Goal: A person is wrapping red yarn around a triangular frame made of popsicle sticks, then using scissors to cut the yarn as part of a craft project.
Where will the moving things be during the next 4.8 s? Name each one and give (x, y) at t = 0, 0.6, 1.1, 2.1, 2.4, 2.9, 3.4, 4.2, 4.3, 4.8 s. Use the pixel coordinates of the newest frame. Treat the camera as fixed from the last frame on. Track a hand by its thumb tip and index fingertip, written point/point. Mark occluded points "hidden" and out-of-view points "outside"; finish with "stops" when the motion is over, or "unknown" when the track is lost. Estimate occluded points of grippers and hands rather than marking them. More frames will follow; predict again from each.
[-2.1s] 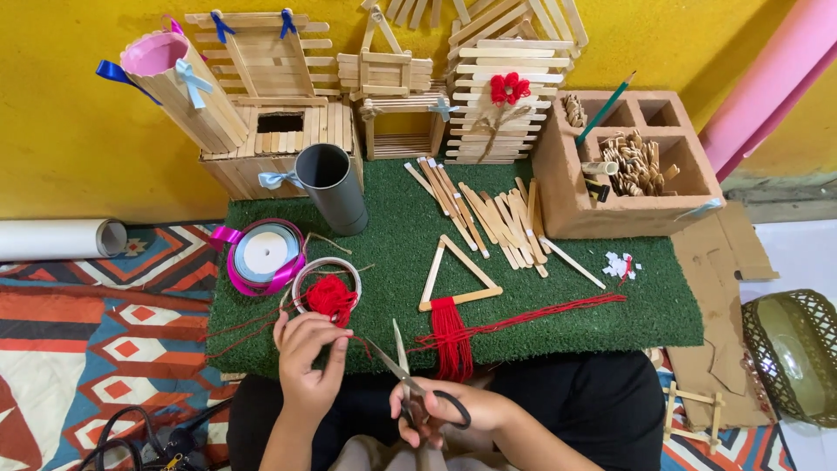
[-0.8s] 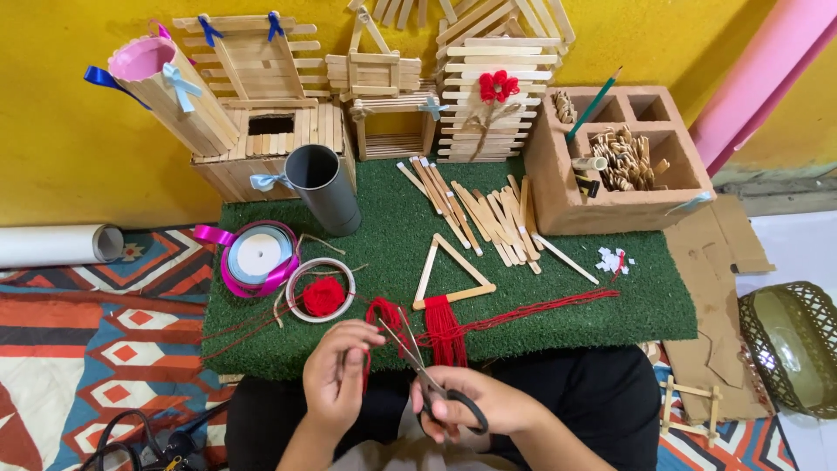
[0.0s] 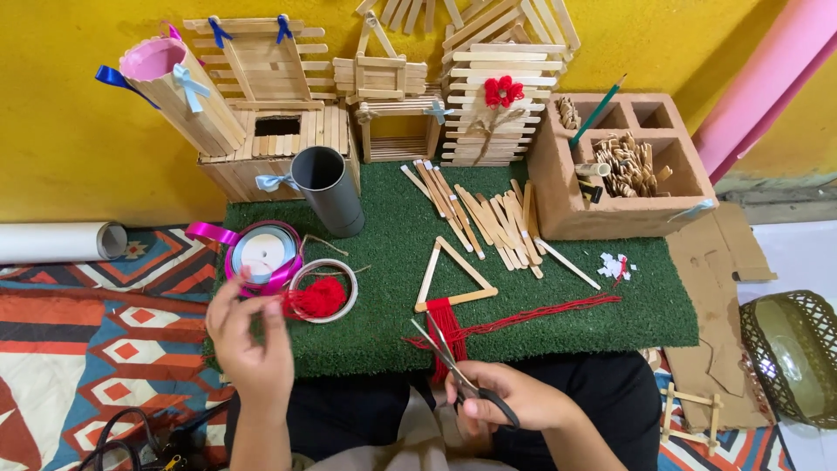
black-handled scissors: (463, 381) (479, 353) (481, 349) (636, 297) (629, 295) (635, 298) (630, 296) (656, 290) (671, 298) (440, 413)
left hand: (279, 300)/(279, 302) (418, 364)/(416, 364) (415, 357)/(417, 352) (342, 337)/(339, 330) (333, 332)/(330, 304) (386, 334)/(387, 327) (381, 345)/(386, 337) (374, 350)/(373, 343) (373, 350)/(372, 344) (381, 344)/(380, 339)
right hand: (464, 407)/(456, 403) (451, 381)/(461, 351) (450, 375)/(463, 352) (625, 306)/(641, 293) (620, 308)/(634, 293) (625, 310)/(639, 296) (623, 309)/(634, 292) (646, 306)/(665, 285) (649, 307)/(666, 293) (431, 448)/(438, 435)

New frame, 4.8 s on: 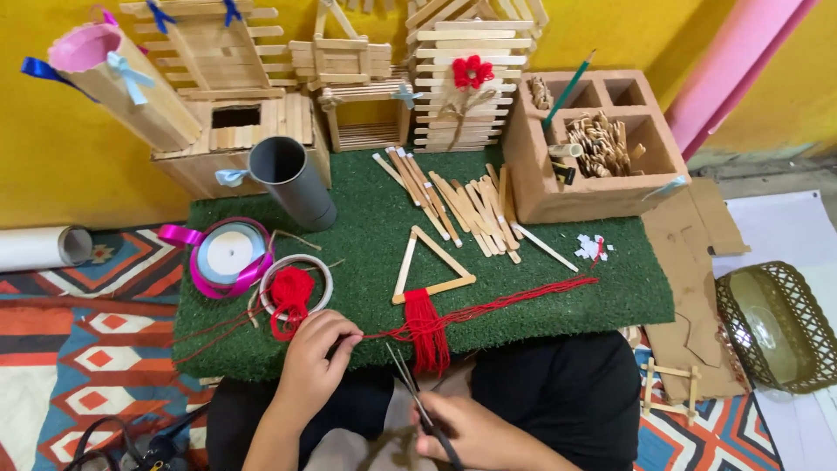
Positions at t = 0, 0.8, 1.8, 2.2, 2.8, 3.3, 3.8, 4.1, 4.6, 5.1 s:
black-handled scissors: (422, 409) (392, 373) (396, 379) (432, 430) (440, 362) (452, 368) (613, 292) (628, 286) (617, 274) (650, 288)
left hand: (359, 343)/(358, 338) (360, 342)/(358, 337) (362, 351)/(376, 341) (355, 345)/(351, 348) (403, 362)/(399, 357) (416, 366)/(414, 357) (363, 342)/(370, 331) (349, 341)/(356, 334) (361, 340)/(360, 335) (363, 342)/(362, 336)
right hand: (413, 446)/(422, 431) (373, 400)/(391, 390) (387, 402)/(392, 398) (446, 470)/(428, 452) (418, 367)/(424, 352) (433, 371)/(439, 360) (577, 299)/(595, 287) (603, 292)/(622, 279) (600, 288)/(611, 271) (632, 293)/(650, 276)

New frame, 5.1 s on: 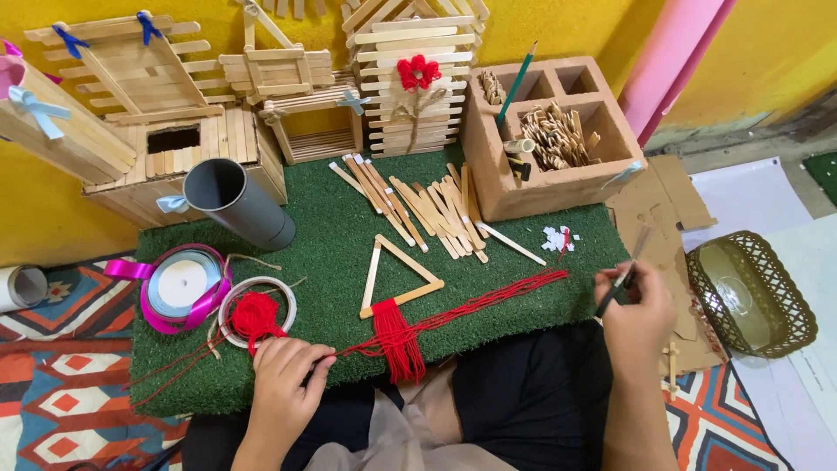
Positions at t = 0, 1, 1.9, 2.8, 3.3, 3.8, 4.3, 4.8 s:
black-handled scissors: (620, 279) (378, 416) (369, 394) (374, 405) (375, 431) (409, 404) (433, 372) (552, 304)
left hand: (333, 361)/(330, 355) (334, 361)/(331, 355) (338, 361)/(334, 359) (326, 371)/(330, 369) (334, 370)/(350, 365) (367, 392)/(367, 388) (381, 408)/(387, 386) (342, 373)/(347, 361)
right hand: (602, 285)/(618, 267) (364, 455)/(378, 436) (353, 430)/(370, 414) (383, 420)/(373, 434) (386, 459)/(381, 460) (389, 405)/(391, 391) (405, 406)/(411, 381) (507, 320)/(524, 303)

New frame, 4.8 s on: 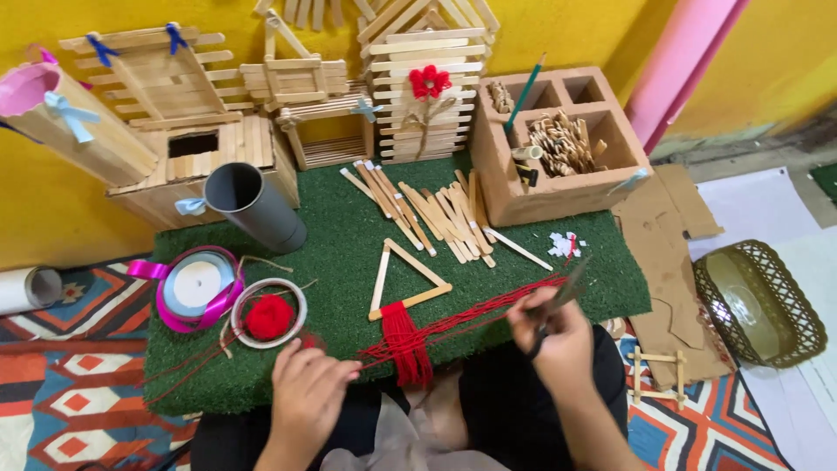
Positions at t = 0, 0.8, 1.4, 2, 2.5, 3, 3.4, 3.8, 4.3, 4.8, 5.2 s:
black-handled scissors: (556, 307) (591, 278) (601, 276) (588, 273) (587, 275) (585, 279) (618, 299) (400, 433) (374, 428) (370, 418) (369, 406)
left hand: (350, 375)/(355, 363) (306, 369)/(310, 360) (198, 366)/(205, 349) (319, 352)/(323, 331) (303, 374)/(304, 362) (276, 376)/(278, 370) (287, 378)/(286, 373) (297, 380)/(298, 372) (313, 370)/(313, 367) (331, 382)/(333, 375) (334, 382)/(332, 378)
right hand: (512, 324)/(529, 307) (570, 294)/(584, 274) (578, 293)/(592, 275) (572, 294)/(585, 272) (571, 294)/(583, 271) (570, 298)/(581, 275) (589, 291)/(604, 285) outside/(399, 458) (363, 466)/(377, 442) (360, 452)/(370, 435) (359, 448)/(375, 429)

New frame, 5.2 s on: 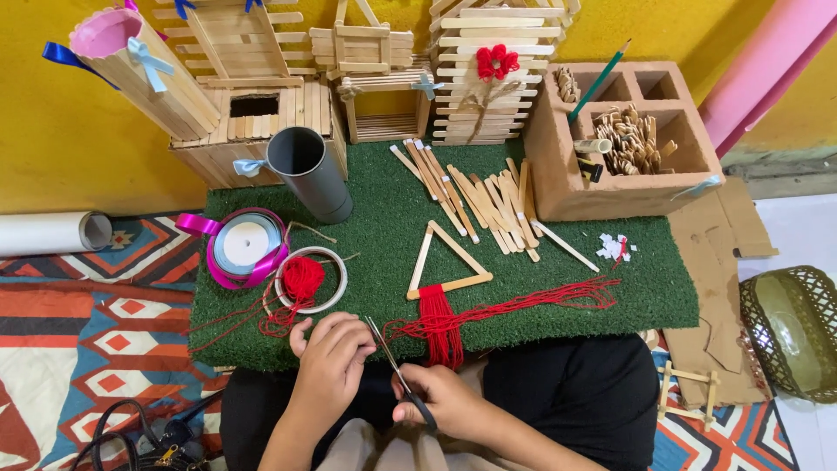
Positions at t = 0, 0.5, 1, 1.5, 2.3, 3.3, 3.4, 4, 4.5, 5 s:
black-handled scissors: (402, 379) (408, 387) (416, 407) (428, 416) (596, 404) (605, 331) (607, 310) (586, 293) (637, 296) (511, 381)
left hand: (372, 352)/(370, 348) (342, 331)/(343, 325) (359, 358)/(394, 331) (375, 379)/(399, 380) (376, 342)/(389, 335) (423, 359)/(432, 344) (407, 351)/(418, 336) (399, 341)/(402, 318) (362, 331)/(360, 326) (466, 403)/(468, 389)
right hand: (391, 418)/(405, 403) (401, 414)/(404, 404) (421, 445)/(415, 429) (450, 458)/(432, 446) (608, 462)/(570, 421) (576, 324)/(591, 310) (588, 316)/(602, 291) (618, 310)/(601, 282) (638, 308)/(648, 287) (477, 404)/(491, 383)

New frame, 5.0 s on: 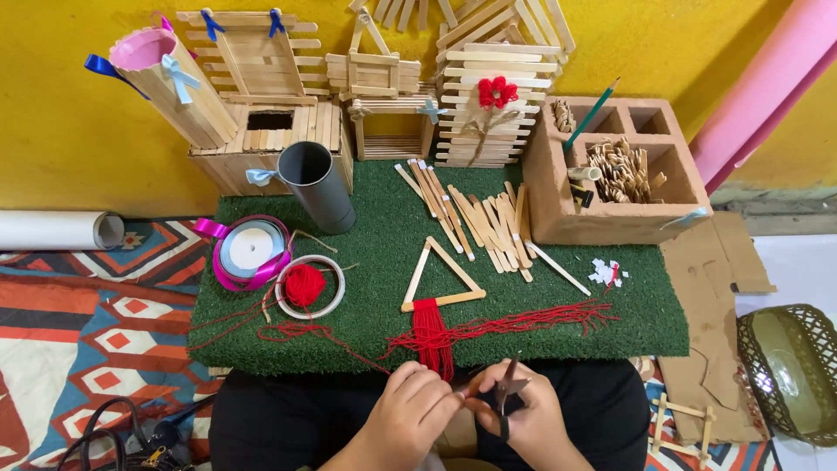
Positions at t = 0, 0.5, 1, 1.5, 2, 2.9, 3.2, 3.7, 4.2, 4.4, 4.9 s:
black-handled scissors: (504, 394) (556, 370) (635, 314) (634, 320) (392, 420) (389, 386) (389, 390) (397, 381) (399, 386) (401, 388) (559, 366)
left hand: (458, 411)/(461, 398) (412, 396)/(426, 386) (304, 357)/(307, 346) (306, 356)/(304, 350) (312, 357)/(309, 352) (307, 360)/(306, 355) (262, 319)/(262, 318) (356, 352)/(365, 337) (362, 369)/(378, 361) (362, 371)/(378, 365) (313, 328)/(313, 304)
right hand: (470, 415)/(484, 395) (532, 372)/(541, 360) (622, 326)/(634, 300) (635, 328)/(651, 303) (374, 456)/(385, 440) (372, 414)/(382, 407) (384, 421)/(383, 419) (409, 384)/(378, 391) (408, 392)/(380, 394) (411, 396)/(383, 397) (528, 390)/(538, 338)

